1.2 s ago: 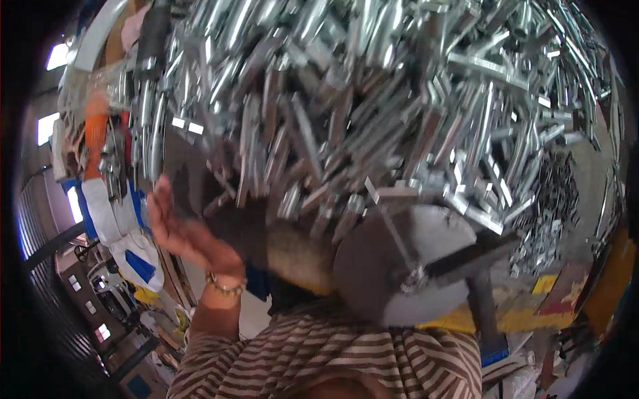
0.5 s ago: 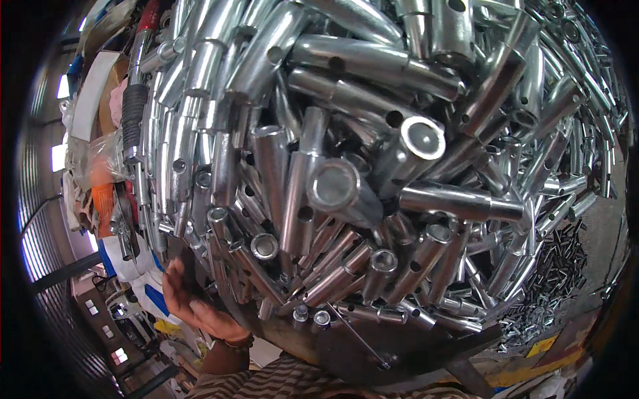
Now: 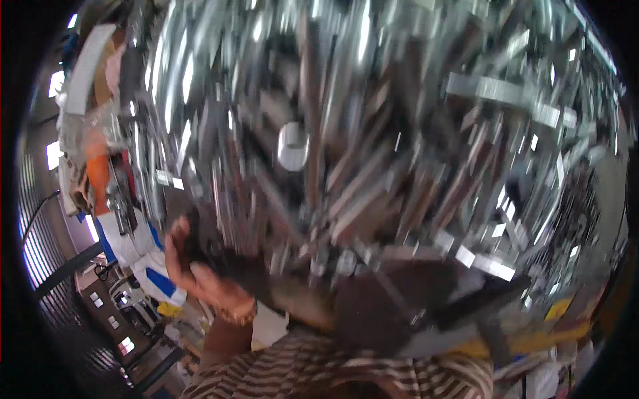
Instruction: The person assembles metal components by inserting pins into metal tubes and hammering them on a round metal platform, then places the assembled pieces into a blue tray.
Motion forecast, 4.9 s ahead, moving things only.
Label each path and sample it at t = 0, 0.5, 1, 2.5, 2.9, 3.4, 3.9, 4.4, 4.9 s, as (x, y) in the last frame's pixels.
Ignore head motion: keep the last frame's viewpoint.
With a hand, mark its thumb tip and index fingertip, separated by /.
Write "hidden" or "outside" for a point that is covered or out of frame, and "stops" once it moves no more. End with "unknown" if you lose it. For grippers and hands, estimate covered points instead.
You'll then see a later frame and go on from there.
thin metal rod: hidden hidden hidden (434, 290) (461, 298) (432, 305) (415, 291) (409, 300) (402, 309)
short silver metal tube: hidden hidden hidden hidden hidden (344, 231) (351, 258) (358, 281) (363, 299)
left hand: (194, 271)/(162, 236) (198, 231)/(177, 205) (208, 219)/(187, 197) (253, 222)/(231, 202) (294, 262)/(288, 254) (357, 235)/(332, 230) (344, 238)/(327, 237) (369, 289)/(361, 279) (365, 304)/(363, 296)
right hand: (375, 181)/(373, 167) (392, 260)/(393, 247) (402, 247)/(403, 237) (469, 293)/(492, 280) (478, 312)/(487, 311) (449, 322)/(461, 325) (437, 307)/(442, 307) (447, 308)/(450, 303) (441, 317)/(443, 325)

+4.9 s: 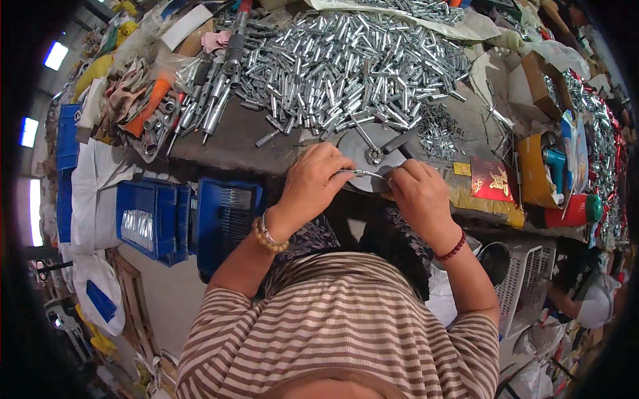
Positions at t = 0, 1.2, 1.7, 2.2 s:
left hand: (350, 178)/(349, 167) (347, 175)/(350, 168) (346, 174)/(347, 169) (334, 170)/(335, 168)
right hand: (395, 185)/(396, 179) (420, 172)/(424, 167) (440, 159)/(440, 152) (355, 169)/(354, 147)

